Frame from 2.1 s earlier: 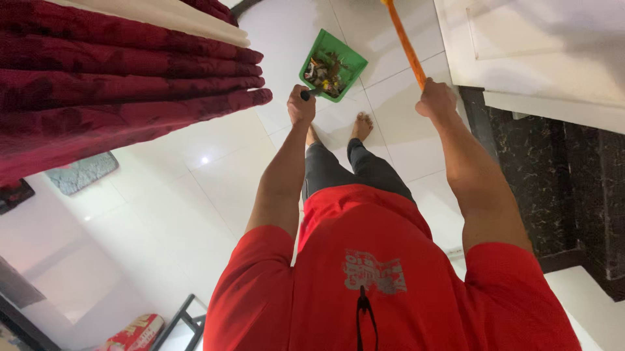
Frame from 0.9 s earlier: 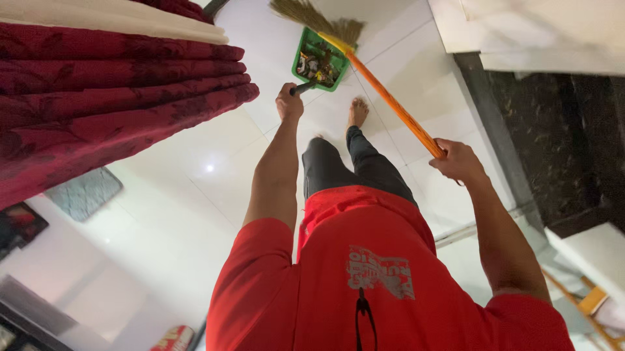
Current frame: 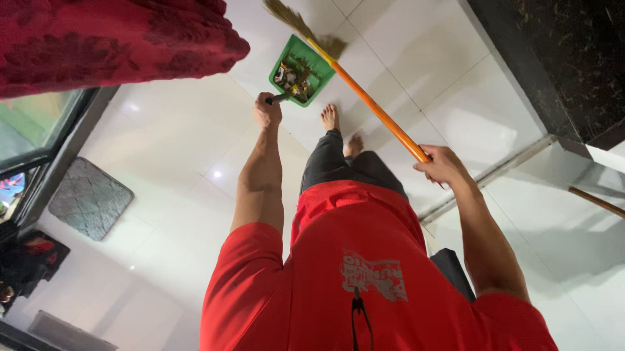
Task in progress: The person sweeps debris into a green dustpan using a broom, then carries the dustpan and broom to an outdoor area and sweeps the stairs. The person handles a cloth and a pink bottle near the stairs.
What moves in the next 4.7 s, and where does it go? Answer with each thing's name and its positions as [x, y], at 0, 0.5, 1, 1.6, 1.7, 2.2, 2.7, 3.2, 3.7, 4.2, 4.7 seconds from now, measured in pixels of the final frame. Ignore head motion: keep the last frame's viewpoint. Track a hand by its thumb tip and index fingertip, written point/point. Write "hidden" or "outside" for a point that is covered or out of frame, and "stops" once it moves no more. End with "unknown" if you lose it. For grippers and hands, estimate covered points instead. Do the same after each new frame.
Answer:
green long-handled dustpan: [299, 72] [307, 78] [301, 104] [242, 112] [232, 113] [197, 110] [197, 126] [205, 162] [210, 164] [199, 174] [160, 168]
orange-handled grass broom: [345, 76] [376, 63] [348, 93] [292, 59] [283, 53] [238, 78] [243, 135] [266, 170] [239, 187] [225, 206] [184, 152]
left hand: [273, 102]/[273, 96] [286, 113]/[285, 108] [280, 133]/[275, 130] [240, 128]/[234, 129] [229, 129]/[224, 129] [200, 130]/[197, 125] [192, 153]/[190, 150] [196, 189]/[194, 184] [194, 189]/[192, 185] [185, 198]/[184, 192] [150, 193]/[147, 188]
right hand: [416, 168]/[414, 151] [406, 152]/[407, 148] [401, 183]/[400, 175] [330, 132]/[328, 125] [318, 118]/[319, 118] [279, 116]/[274, 107] [317, 218]/[324, 192] [292, 229]/[293, 225] [272, 284]/[285, 266] [251, 272]/[253, 262] [224, 219]/[225, 215]

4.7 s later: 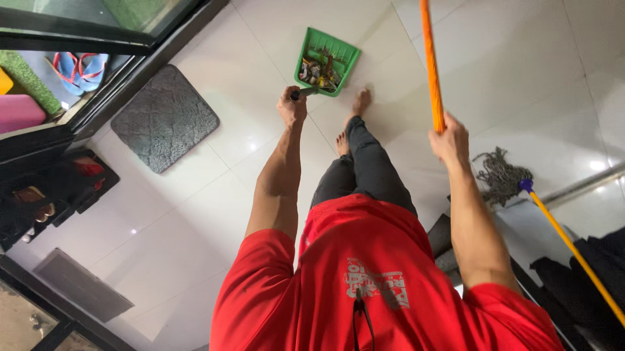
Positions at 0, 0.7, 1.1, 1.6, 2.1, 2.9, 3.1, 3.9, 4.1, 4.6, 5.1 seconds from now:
green long-handled dustpan: [325, 63] [306, 22] [288, 26] [251, 42] [259, 36] [281, 80] [289, 98] [260, 106] [229, 97] [185, 77] [198, 78]
orange-handled grass broom: [426, 18] [360, 23] [374, 2] [276, 52] [358, 26] [360, 109] [402, 139] [286, 106] [291, 87] [218, 94] [283, 85]
left hand: [300, 96]/[298, 89] [279, 56]/[273, 47] [247, 54]/[241, 43] [227, 63]/[221, 54] [224, 69]/[224, 61] [249, 104]/[247, 96] [254, 120]/[253, 113] [226, 131]/[223, 123] [199, 123]/[195, 116] [162, 106]/[159, 100] [167, 103]/[163, 95]
right hand: [434, 125]/[439, 120] [421, 145]/[427, 124] [367, 85]/[367, 84] [330, 153]/[330, 150] [349, 130]/[355, 120] [352, 215]/[362, 203] [379, 199]/[380, 197] [317, 215]/[318, 203] [303, 156]/[303, 159] [259, 176]/[260, 171] [284, 177]/[290, 175]

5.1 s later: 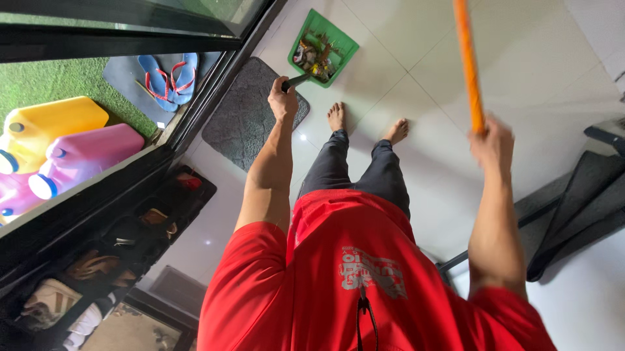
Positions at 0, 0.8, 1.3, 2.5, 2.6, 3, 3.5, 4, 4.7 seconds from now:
green long-handled dustpan: [321, 50] [322, 54] [293, 63] [312, 120] [312, 124] [313, 124] [313, 123] [296, 140] [216, 184]
orange-handled grass broom: [462, 16] [356, 78] [400, 27] [388, 120] [369, 137] [363, 146] [374, 146] [329, 168] [278, 194]
left hand: [291, 87]/[286, 79] [295, 88]/[290, 80] [270, 101]/[264, 95] [293, 146]/[287, 139] [295, 148]/[290, 141] [299, 147]/[293, 141] [303, 153]/[297, 146] [281, 172]/[276, 168] [231, 224]/[225, 223]
right hand: [471, 130]/[475, 126] [445, 187]/[449, 163] [407, 97]/[407, 92] [416, 183]/[414, 181] [413, 203]/[412, 200] [426, 251]/[433, 230] [393, 214]/[396, 212] [381, 263]/[381, 246] [336, 251]/[335, 240]

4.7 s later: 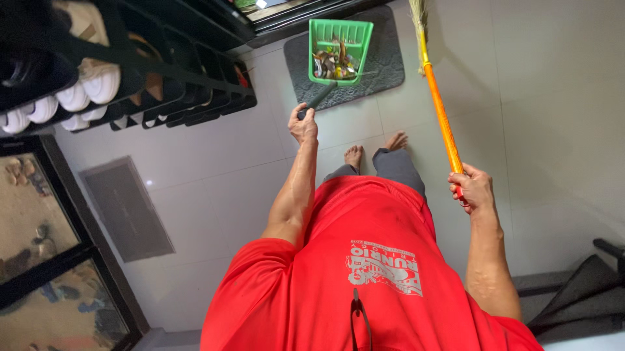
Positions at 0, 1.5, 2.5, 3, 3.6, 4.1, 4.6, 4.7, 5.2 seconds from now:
green long-handled dustpan: [338, 54] outside outside hidden hidden hidden outside outside outside
orange-handled grass broom: [432, 81] outside outside outside outside outside outside outside outside
left hand: [311, 109]/[306, 105] outside outside outside outside outside outside outside outside
right hand: [450, 175]/[449, 166] outside outside outside outside outside outside outside outside

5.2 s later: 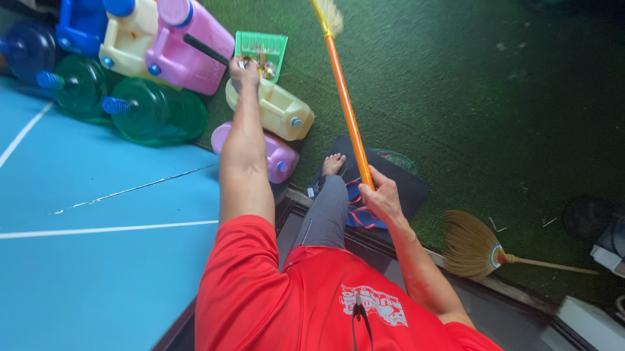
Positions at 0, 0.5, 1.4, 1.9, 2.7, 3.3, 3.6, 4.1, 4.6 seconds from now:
green long-handled dustpan: [261, 56] [273, 78] [273, 78] [273, 78] hidden hidden hidden hidden hidden
orange-handled grass broom: [334, 57] [380, 171] [405, 254] [393, 322] outside outside outside outside outside
left hand: [255, 58]/[244, 56] [369, 132]/[367, 126] [403, 279]/[404, 265] [389, 348]/[392, 338] outside outside outside outside outside
right hand: [361, 186]/[362, 165] [383, 308]/[393, 282] outside outside outside outside outside outside outside

